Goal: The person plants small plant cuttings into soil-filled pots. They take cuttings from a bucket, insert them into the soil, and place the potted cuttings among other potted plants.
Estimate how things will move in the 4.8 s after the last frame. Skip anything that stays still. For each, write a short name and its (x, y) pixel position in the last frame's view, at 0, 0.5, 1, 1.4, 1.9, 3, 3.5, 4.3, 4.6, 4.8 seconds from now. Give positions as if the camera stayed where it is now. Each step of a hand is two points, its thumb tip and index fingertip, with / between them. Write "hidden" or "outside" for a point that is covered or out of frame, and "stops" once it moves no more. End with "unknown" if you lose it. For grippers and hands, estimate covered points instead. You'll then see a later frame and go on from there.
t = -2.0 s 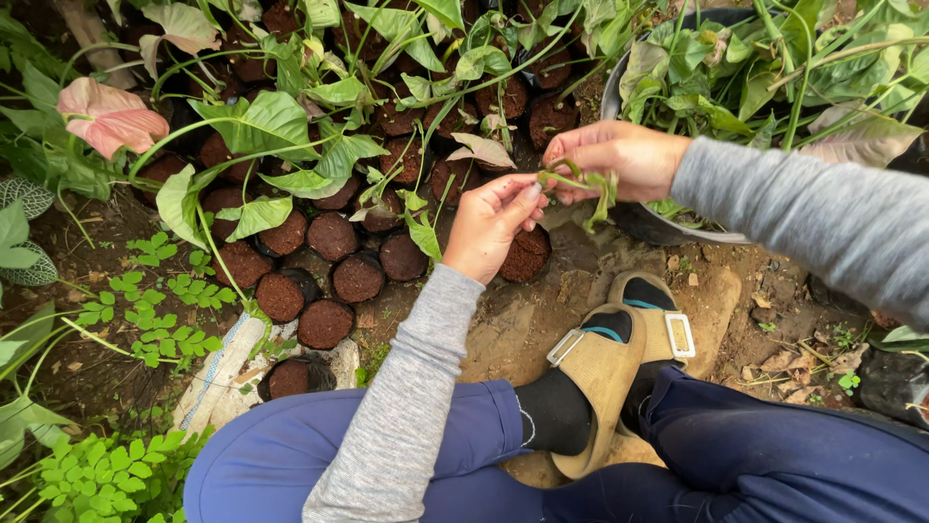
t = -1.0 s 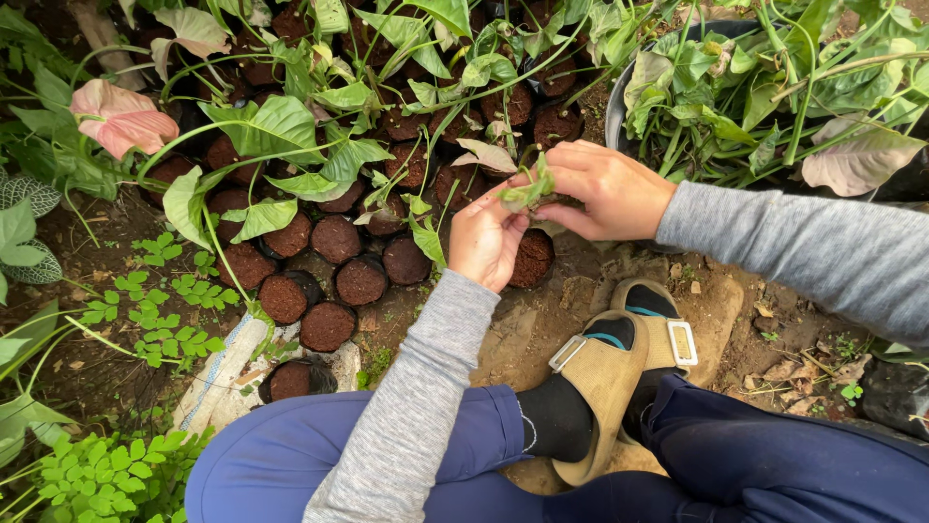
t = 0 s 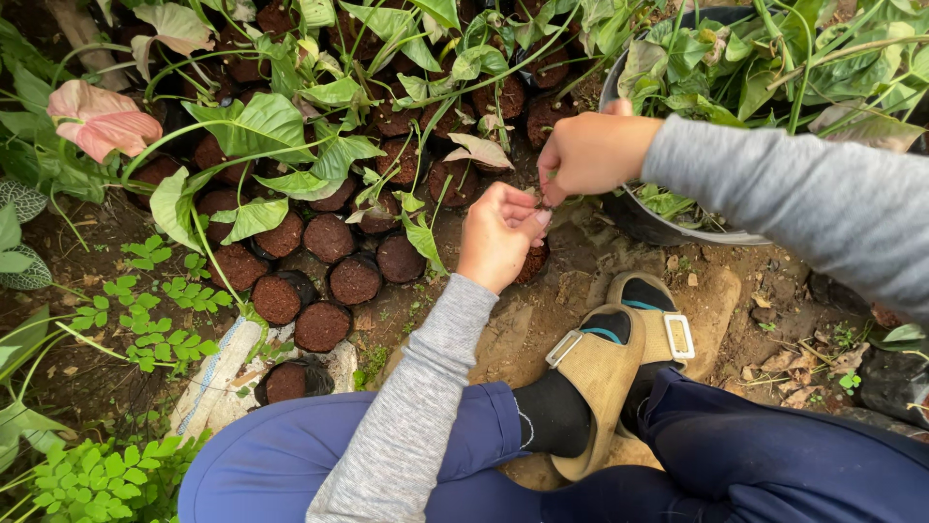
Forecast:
small leafy cutting: (543, 206) (577, 216) (535, 222) (521, 228) (498, 243) (513, 256) (510, 256) (513, 258) (501, 250) (503, 243)
left hand: (545, 216)/(533, 206) (544, 205)/(535, 189) (509, 215)/(506, 205) (494, 233)/(482, 226) (519, 269)/(491, 251) (512, 265)/(493, 241) (517, 265)/(503, 245) (518, 267)/(497, 245) (520, 265)/(497, 245) (512, 254)/(489, 240)
right hand: (568, 200)/(563, 200) (551, 182)/(548, 186) (555, 218)/(518, 202) (530, 219)/(525, 206) (516, 239)/(520, 227) (526, 249)/(524, 239) (519, 249)/(513, 243) (517, 243)/(516, 233) (512, 238)/(519, 225) (519, 235)/(523, 225)

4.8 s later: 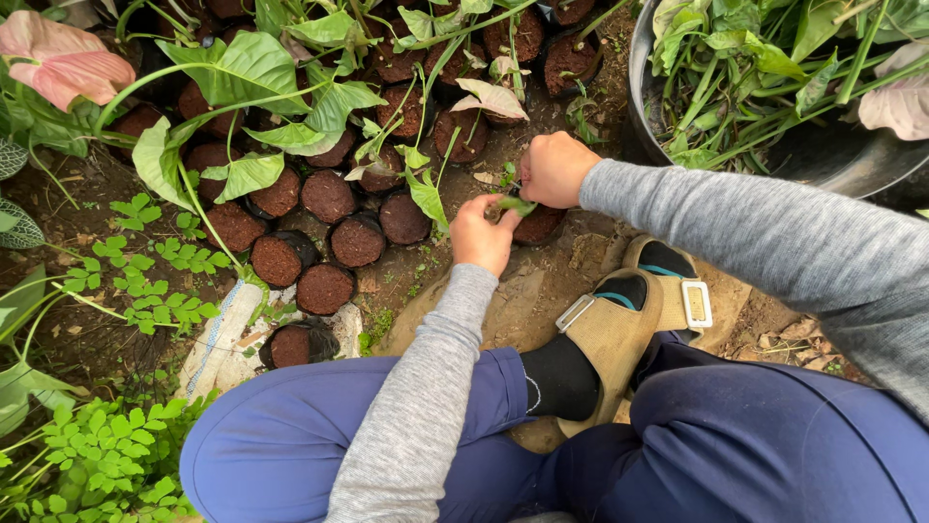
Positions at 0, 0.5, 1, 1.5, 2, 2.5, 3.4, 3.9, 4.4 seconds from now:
small leafy cutting: (509, 202) (510, 192) (515, 191) (511, 203) (524, 190) (522, 196) (555, 182) (540, 185) (526, 185)
left hand: (518, 214)/(494, 198) (520, 202)/(506, 186) (522, 200)/(511, 191) (522, 212)/(509, 187) (527, 198)/(511, 190) (513, 215)/(490, 197) (513, 210)/(509, 190) (519, 215)/(487, 180) (501, 216)/(480, 182)
right hand: (527, 193)/(531, 182) (568, 205)/(560, 199) (568, 255)/(538, 203) (565, 227)/(526, 195) (566, 238)/(532, 198) (735, 68)/(722, 60) (740, 55)/(743, 34) (808, 11)/outside outside

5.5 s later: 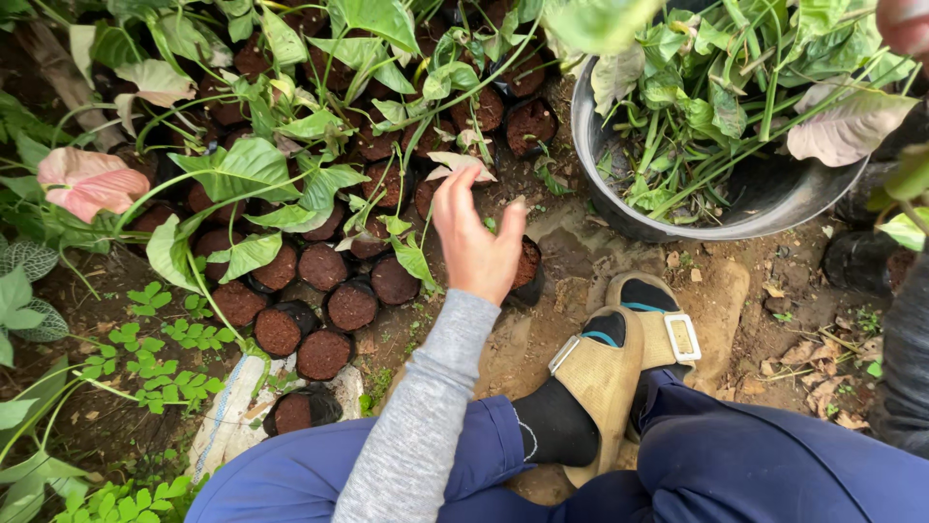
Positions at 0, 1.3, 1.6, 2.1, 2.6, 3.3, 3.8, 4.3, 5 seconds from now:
long-stemmed cutting with brown stub: (610, 17) (481, 38) (447, 44) (438, 62) (415, 72) (652, 69) (745, 50) (746, 68) (710, 129)
thin stem cutting with wilted leaf: hidden (632, 57) (599, 158) (729, 163) (734, 88) (747, 105) stops
black bucket of cuttings: (718, 123) (718, 123) (725, 128) (843, 128) (806, 133) (862, 141) stops
small black soil-filled pot: (531, 126) (531, 126) (531, 126) (531, 126) (531, 126) (531, 126) (531, 126) (540, 132) (592, 199)
left hand: (517, 205)/(471, 163) (483, 69)/(504, 88) (452, 67)/(483, 79) (458, 93)/(484, 93) (431, 120)/(467, 124) (512, 129)/(521, 124) (515, 160)/(512, 183) (520, 151)/(520, 167) (556, 211)/(542, 217)
right hand: (798, 35)/(798, 30) (724, 61)/(721, 46) (624, 237)/(656, 208) (760, 242)/(793, 223) (727, 162)/(765, 140) (608, 153)/(601, 141) (683, 127)/(670, 121) (659, 161)/(657, 145) (638, 190)/(639, 179)

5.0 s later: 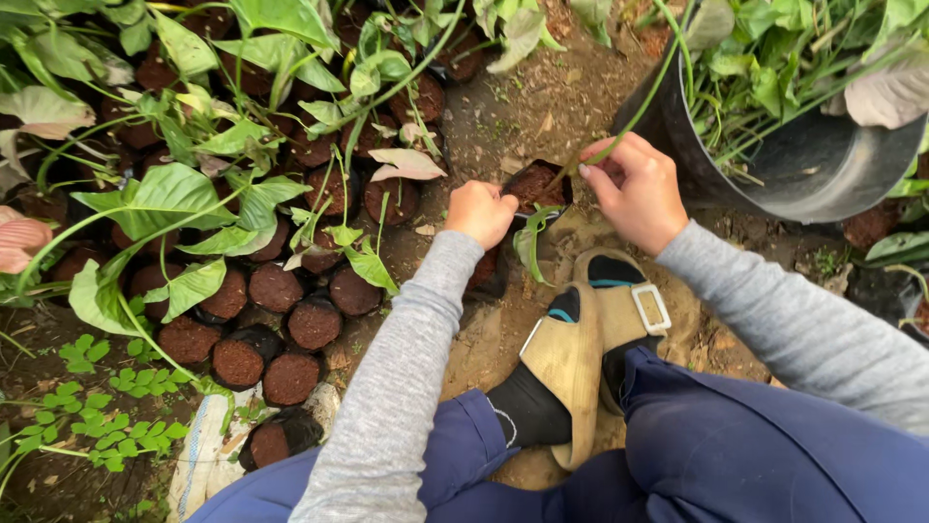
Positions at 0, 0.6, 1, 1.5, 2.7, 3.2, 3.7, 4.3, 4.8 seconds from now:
long-stemmed cutting with brown stub: (649, 96) (606, 115) (574, 127) (583, 132) (585, 138) (567, 136) (561, 135) (561, 136) (551, 139)
small black soil-filled pot: (536, 192) (553, 204) (555, 207) (556, 201) (577, 194) (575, 197) (561, 204) (564, 207) (574, 209)
left hand: (512, 198)/(499, 206) (511, 213)/(525, 182) (517, 213)/(531, 188) (522, 219)/(538, 185) (530, 205)/(529, 191) (530, 200)/(532, 189) (518, 203)/(533, 191) (530, 199)/(533, 192) (528, 206)/(531, 193)
right hand: (586, 169)/(586, 158) (562, 206)/(562, 193) (557, 215)/(554, 201) (554, 202)/(574, 196) (563, 213)/(560, 199) (552, 206)/(554, 194) (552, 209)/(556, 202) (560, 220)/(557, 214) (567, 218)/(557, 205)

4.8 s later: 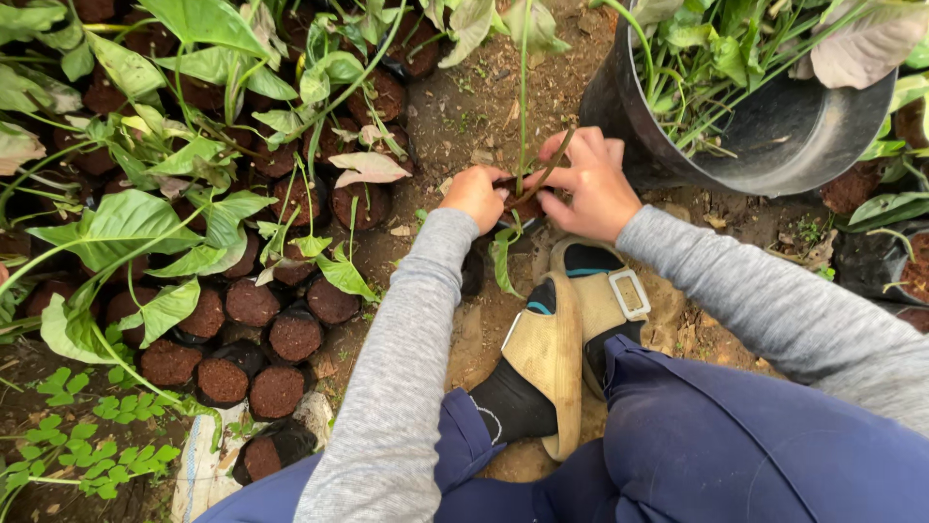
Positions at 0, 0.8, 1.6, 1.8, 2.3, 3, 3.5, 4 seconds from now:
small black soil-filled pot: (521, 202) (530, 203) (528, 206) (525, 207) (532, 207) (527, 213) (518, 190) (493, 175)
left hand: (507, 194)/(509, 180) (507, 203)/(516, 182) (503, 201)/(517, 186) (505, 200)/(516, 186) (503, 208)/(516, 186) (509, 197)/(522, 186) (495, 176)/(497, 171) (466, 158)/(482, 114)
right hand: (545, 204)/(533, 191) (559, 218)/(536, 202) (553, 234)/(534, 205) (547, 243)/(529, 211) (571, 216)/(563, 192) (539, 199)/(541, 202) (538, 183)/(542, 192) (515, 156)/(514, 148)

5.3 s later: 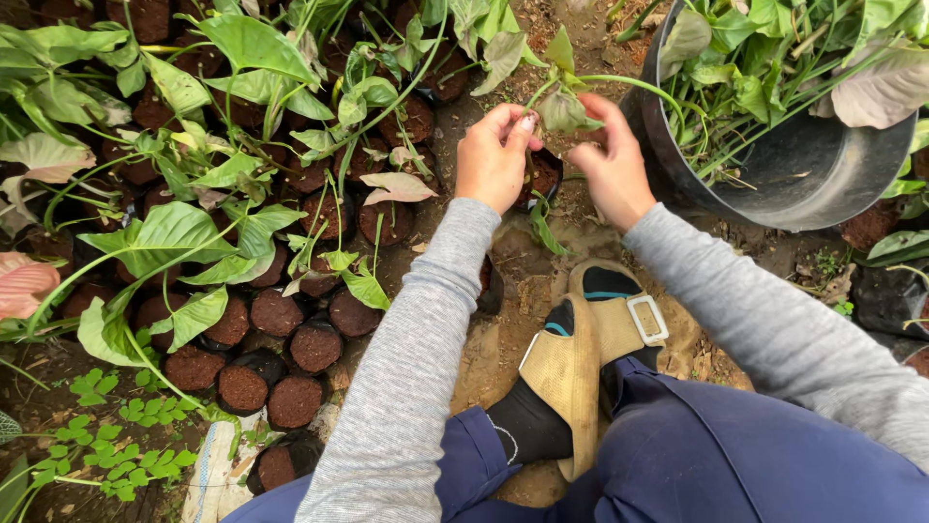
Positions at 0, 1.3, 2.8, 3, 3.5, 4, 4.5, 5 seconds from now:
long-stemmed cutting with brown stub: (543, 93) (478, 111) (426, 101) (380, 137) (387, 173) (436, 156) (431, 74) (444, 124)
small black soil-filled pot: (539, 174) (540, 171) (471, 137) (477, 127) (474, 139) (479, 144) (478, 130) (479, 143)
left hand: (530, 121)/(534, 122) (531, 148)/(498, 116) (432, 104)/(426, 85) (461, 160)/(467, 136) (433, 187)/(411, 164) (434, 164)/(422, 134) (450, 99)/(449, 59) (446, 120)/(443, 94)
right hand: (577, 149)/(585, 102) (554, 182)/(566, 195) (506, 130)/(497, 129) (504, 131)/(494, 126) (510, 147)/(505, 129) (502, 148)/(502, 145) (497, 139)/(506, 129) (492, 134)/(506, 121)

